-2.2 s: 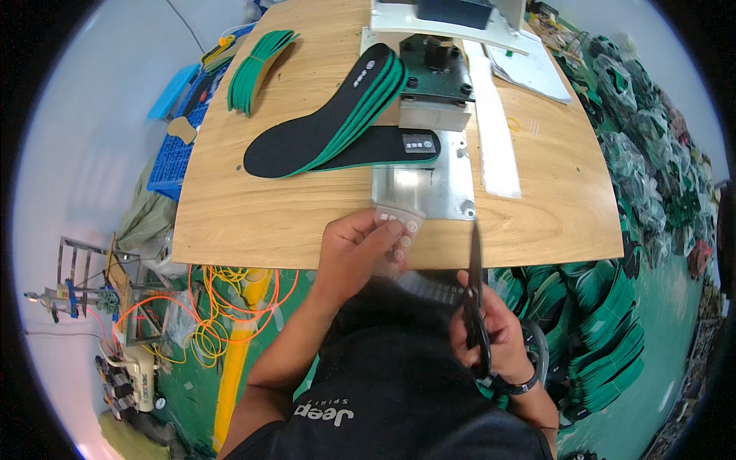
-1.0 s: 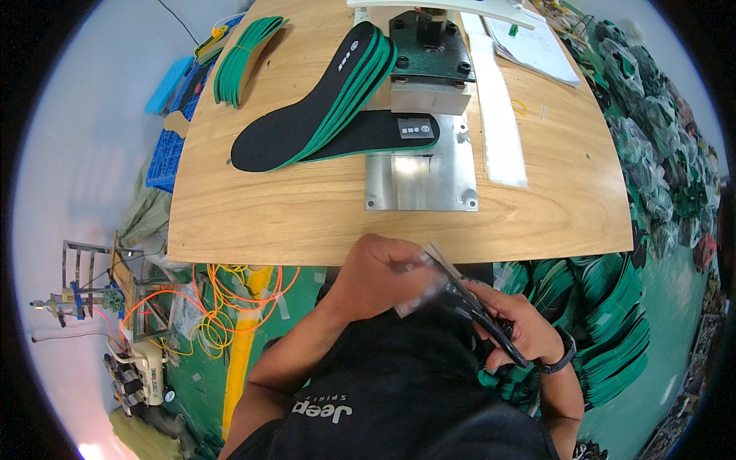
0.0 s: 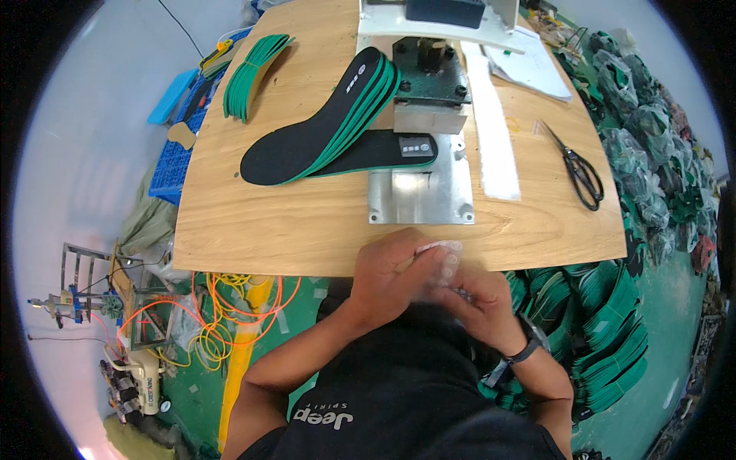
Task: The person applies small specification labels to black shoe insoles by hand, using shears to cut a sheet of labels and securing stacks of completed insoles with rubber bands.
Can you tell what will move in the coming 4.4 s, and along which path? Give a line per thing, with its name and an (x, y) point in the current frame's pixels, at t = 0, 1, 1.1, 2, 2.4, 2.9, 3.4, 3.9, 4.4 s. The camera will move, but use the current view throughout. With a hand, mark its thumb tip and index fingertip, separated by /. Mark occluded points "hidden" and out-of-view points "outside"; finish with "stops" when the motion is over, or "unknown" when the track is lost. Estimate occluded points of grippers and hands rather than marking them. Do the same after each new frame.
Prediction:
clear strip of printed labels: (446, 270) (390, 292) (370, 281) (420, 213) (419, 212) (418, 213) (419, 214) stops
stack of black and green insoles: (324, 133) (333, 131) (327, 124) (289, 105) (301, 105) (302, 108) (311, 111) (313, 112) (328, 116)
left hand: (437, 257)/(439, 241) (330, 158)/(335, 109) (320, 151)/(325, 107) (293, 135)/(287, 108) (302, 135)/(296, 102) (303, 136)/(297, 102) (305, 138)/(299, 100) (305, 139)/(301, 100) (311, 145)/(309, 99)
right hand: (440, 292)/(442, 274) (415, 286)/(414, 279) (401, 279)/(398, 277) (425, 180)/(431, 203) stops

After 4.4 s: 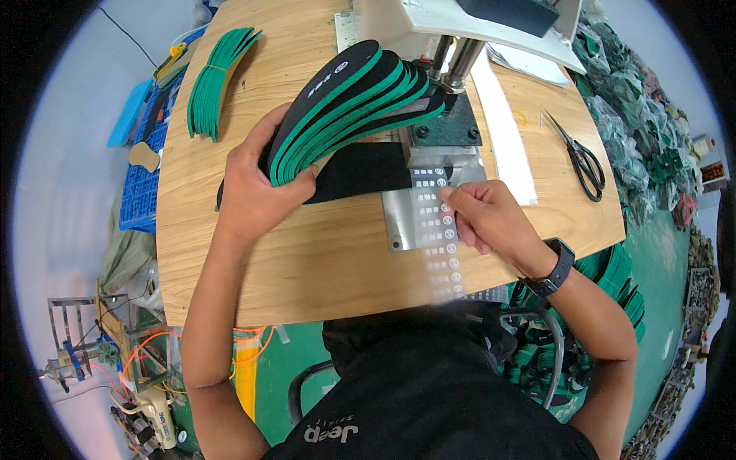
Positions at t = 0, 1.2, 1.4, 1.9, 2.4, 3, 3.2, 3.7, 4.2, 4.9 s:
clear strip of printed labels: (438, 231) (532, 250) stops
stack of black and green insoles: (322, 129) (294, 239) (299, 283) (273, 273) (617, 135) (597, 135) (594, 148) stops
stack of black and green insoles: (216, 80) (216, 80) (216, 80) (216, 80) (216, 80) (195, 94) (140, 142) (302, 248) (331, 288) (317, 348)
yellow rubber band: (215, 68) (215, 68) hidden hidden hidden hidden hidden (335, 338) (394, 408) hidden
left hand: (309, 170)/(296, 110) (300, 278)/(279, 222) (301, 312)/(290, 237) (252, 310)/(175, 237) (183, 83)/(164, 71) (191, 92)/(179, 95) (130, 148)/(140, 130) (268, 304)/(288, 247) (307, 329)/(307, 281) (318, 305)/(366, 277)
right hand: (446, 196)/(454, 223) (527, 223)/(557, 157) (343, 294)/(283, 233) (299, 307)/(281, 249) (603, 176)/(625, 149) (605, 141)/(600, 131) (617, 135)/(626, 119) (380, 339)/(360, 330) (425, 429)/(446, 408) (404, 412)/(340, 350)

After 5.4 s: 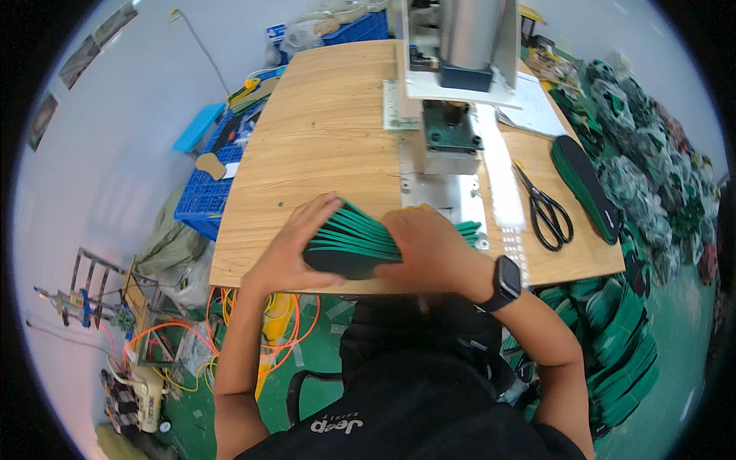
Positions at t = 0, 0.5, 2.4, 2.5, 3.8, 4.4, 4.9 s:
stack of black and green insoles: (374, 242) (386, 246) (404, 242) (402, 243) (389, 191) (397, 186) (397, 186)
yellow rubber band: hidden (478, 208) (499, 236) (497, 237) (497, 178) (536, 290) (542, 256)
left hand: (336, 273)/(328, 200) (338, 270)/(329, 218) (339, 271)/(329, 210) (340, 275)/(329, 210) (334, 220)/(323, 160) (487, 302)/(492, 291) (471, 316)/(471, 319)
right hand: (386, 273)/(391, 235) (445, 266)/(448, 218) (465, 280)/(477, 220) (464, 279)/(476, 221) (457, 207)/(470, 181) (528, 328)/(545, 236) (510, 262)/(518, 244)

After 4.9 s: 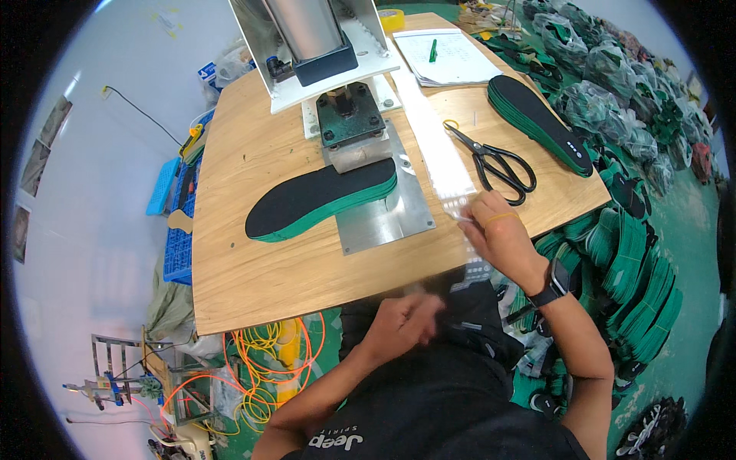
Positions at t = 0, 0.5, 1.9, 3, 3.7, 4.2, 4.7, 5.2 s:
clear strip of printed labels: (467, 232) (423, 270) (365, 244) (373, 215) (371, 217) (382, 213) (381, 219) (376, 218)
yellow rubber band: (498, 217) hidden hidden (406, 190) (407, 193) hidden hidden hidden
left hand: (434, 304)/(440, 305) (441, 344)/(451, 334) (315, 192)/(313, 189) (335, 204)/(319, 169) (330, 206)/(322, 180) (288, 194)/(289, 195) (296, 197)/(294, 194) (301, 197)/(304, 180)
right hand: (464, 234)/(466, 212) (436, 304)/(436, 306) (372, 234)/(370, 254) (380, 186)/(377, 201) (379, 191)/(376, 209) (390, 185)/(385, 196) (392, 185)/(385, 198) (381, 191)/(380, 206)

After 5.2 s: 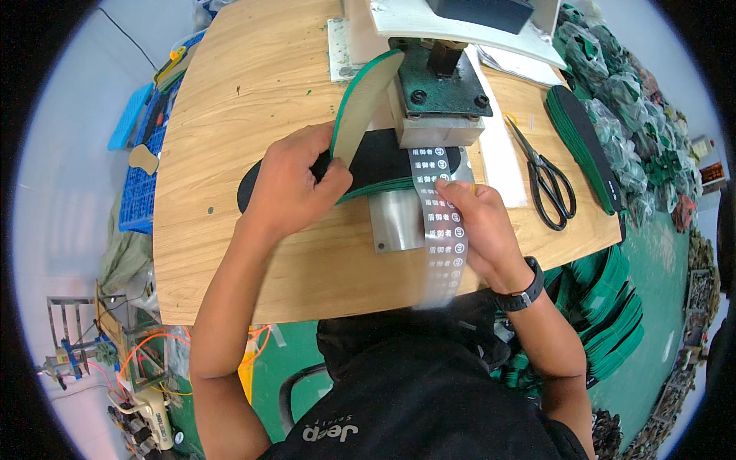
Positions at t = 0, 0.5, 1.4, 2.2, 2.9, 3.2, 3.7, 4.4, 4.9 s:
stack of black and green insoles: (354, 164) (357, 166) (338, 164) (356, 160) (334, 164) (346, 163) (355, 159) (329, 160) (362, 166)
left hand: (335, 166)/(342, 142) (368, 190)/(364, 132) (315, 148)/(326, 130) (369, 186)/(354, 116) (313, 147)/(315, 143) (339, 164)/(333, 132) (361, 186)/(350, 135) (315, 146)/(314, 147) (365, 194)/(365, 124)
right hand: (443, 183)/(438, 201) (457, 173)/(444, 197) (449, 184)/(442, 196) (452, 182)/(443, 202) (443, 180)/(443, 197) (441, 180)/(439, 200) (451, 181)/(444, 196) (444, 181)/(441, 199) (456, 175)/(448, 200)

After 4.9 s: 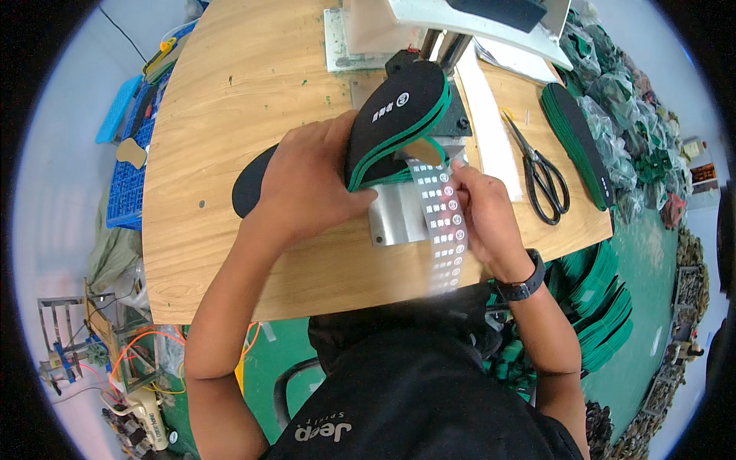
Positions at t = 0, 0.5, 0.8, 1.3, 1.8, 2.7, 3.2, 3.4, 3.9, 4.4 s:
clear strip of printed labels: (443, 219) (459, 218) (440, 214) (437, 220) (466, 218) (432, 219) (435, 216) (462, 219) (433, 217) (466, 219)
stack of black and green insoles: (359, 155) (342, 152) (317, 142) (357, 158) (351, 143) (325, 140) (354, 144) (334, 142) (309, 135) (308, 135)
left hand: (363, 184)/(363, 113) (340, 149)/(336, 129) (316, 139)/(318, 132) (356, 178)/(348, 116) (354, 171)/(346, 116) (326, 158)/(319, 139) (353, 179)/(340, 119) (336, 161)/(334, 128) (306, 141)/(304, 132) (309, 143)/(300, 138)
right hand: (454, 165)/(445, 190) (474, 172)/(465, 184) (440, 177)/(442, 198) (445, 168)/(439, 197) (488, 177)/(481, 193) (439, 181)/(444, 204) (444, 182)/(442, 208) (472, 178)/(462, 188) (443, 178)/(436, 200) (480, 164)/(468, 176)

